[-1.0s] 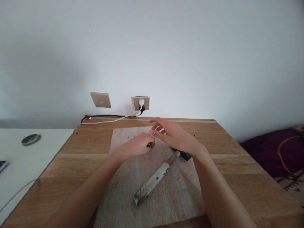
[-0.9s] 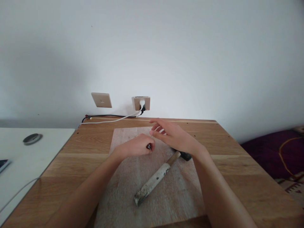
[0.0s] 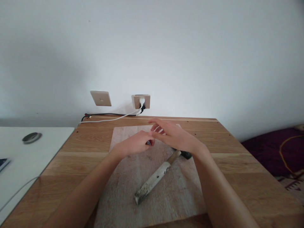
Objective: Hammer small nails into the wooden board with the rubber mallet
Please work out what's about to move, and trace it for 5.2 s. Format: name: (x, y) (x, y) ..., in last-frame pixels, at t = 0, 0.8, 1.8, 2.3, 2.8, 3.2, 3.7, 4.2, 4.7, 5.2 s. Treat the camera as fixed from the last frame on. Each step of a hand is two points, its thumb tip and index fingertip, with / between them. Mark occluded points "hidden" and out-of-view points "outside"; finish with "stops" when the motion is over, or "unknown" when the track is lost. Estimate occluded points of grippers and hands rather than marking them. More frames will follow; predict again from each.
bunch of small nails: (149, 143) (134, 135) (142, 137) (147, 138) (147, 139) (148, 140) (146, 139) (145, 140) (145, 141) (146, 142)
left hand: (149, 146)/(152, 149) (132, 136)/(137, 139) (141, 140)/(145, 142) (145, 141)/(151, 143) (146, 141)/(151, 143) (147, 141)/(153, 143) (147, 142)/(150, 143) (145, 142)/(147, 143) (145, 143)/(148, 144) (140, 199)/(141, 192)
right hand: (150, 133)/(147, 125) (144, 147)/(141, 151) (157, 141)/(153, 139) (155, 141)/(152, 138) (155, 142)/(152, 139) (155, 142)/(153, 141) (155, 141)/(152, 140) (155, 140)/(149, 138) (155, 139)/(147, 135) (181, 140)/(175, 132)

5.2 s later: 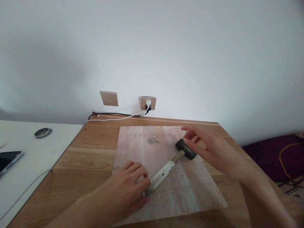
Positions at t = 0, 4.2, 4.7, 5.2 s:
left hand: (147, 193)/(149, 187) (141, 145)/(143, 145) (140, 141)/(142, 142) (141, 143)/(144, 145)

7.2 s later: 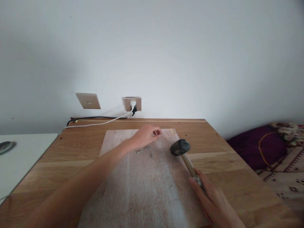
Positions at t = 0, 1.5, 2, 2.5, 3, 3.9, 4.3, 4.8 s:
rubber mallet: (195, 176) (190, 158) (193, 159) (193, 161) (193, 161) (183, 157) (180, 159) (184, 159)
small nail: (157, 134) (166, 137) (167, 138) hidden hidden hidden hidden hidden
left hand: (157, 136)/(161, 137) (164, 140)/(170, 134) (152, 141)/(156, 140) (153, 140)/(157, 140) (158, 137)/(161, 139) (158, 139)/(162, 132) (153, 138)/(160, 131) (140, 146)/(141, 149)
right hand: (192, 178)/(188, 171) (186, 158)/(182, 155) (188, 158)/(185, 154) (188, 160)/(185, 156) (187, 161)/(184, 156) (179, 157)/(176, 151) (178, 159)/(174, 153) (180, 161)/(178, 153)

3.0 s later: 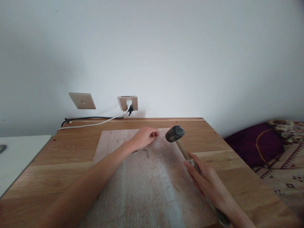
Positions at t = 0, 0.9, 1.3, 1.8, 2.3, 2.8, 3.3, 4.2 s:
rubber mallet: (190, 161) (180, 157) (177, 159) (181, 159) (181, 159) (177, 159) (171, 157) (175, 158)
small nail: hidden hidden hidden (141, 146) (149, 135) (150, 138) (147, 139) hidden
left hand: (155, 137)/(158, 139) (155, 139)/(159, 132) (150, 138)/(157, 130) (136, 147)/(138, 149) (148, 137)/(150, 137) (149, 139)/(151, 138) (145, 139)/(149, 132) (142, 136)/(146, 135)
right hand: (184, 160)/(181, 155) (176, 157)/(173, 151) (174, 159)/(171, 153) (177, 161)/(175, 153) (176, 160)/(173, 153) (173, 158)/(169, 153) (167, 158)/(164, 151) (171, 158)/(168, 152)

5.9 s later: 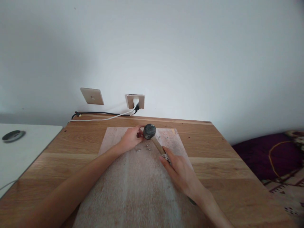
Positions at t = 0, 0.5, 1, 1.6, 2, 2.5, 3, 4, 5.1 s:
rubber mallet: (164, 156) (169, 154) (172, 152) (171, 153) (170, 154) (160, 155) (157, 156) (165, 154) (150, 155)
left hand: (144, 138)/(148, 129) (143, 147)/(143, 147) (151, 153)/(150, 156) (137, 135)/(139, 135) (139, 136)/(140, 137) (138, 138)/(142, 133) (138, 139)/(140, 131) (132, 135)/(134, 135) (132, 138)/(135, 129)
right hand: (161, 158)/(159, 149) (164, 154)/(162, 147) (167, 152)/(164, 145) (166, 153)/(165, 146) (165, 154)/(163, 148) (155, 155)/(153, 149) (152, 156)/(151, 149) (160, 153)/(159, 147) (146, 156)/(144, 150)

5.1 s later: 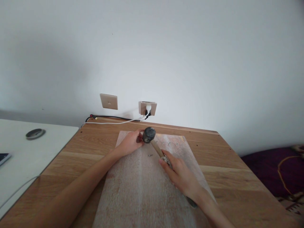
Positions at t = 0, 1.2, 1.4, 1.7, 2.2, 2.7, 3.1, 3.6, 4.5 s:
rubber mallet: (164, 159) (181, 156) (173, 156) (166, 157) (158, 159) (167, 156) (172, 159) (165, 159) (153, 156)
small nail: hidden (139, 133) (140, 140) (141, 140) (138, 142) hidden hidden hidden hidden
small nail: (150, 155) (150, 155) (150, 155) (150, 155) (150, 155) (150, 155) (153, 158) (134, 138) (133, 140)
left hand: (144, 142)/(147, 134) (139, 135)/(141, 135) (138, 140)/(141, 142) (139, 141)/(142, 142) (138, 142)/(142, 133) (141, 155)/(144, 158) (150, 160)/(148, 164) (133, 139)/(135, 139) (134, 142)/(134, 132)
right hand: (160, 159)/(157, 153) (177, 156)/(173, 152) (168, 157)/(166, 153) (161, 157)/(159, 152) (154, 160)/(151, 153) (161, 157)/(159, 151) (167, 160)/(164, 152) (161, 160)/(158, 154) (149, 156)/(146, 151)

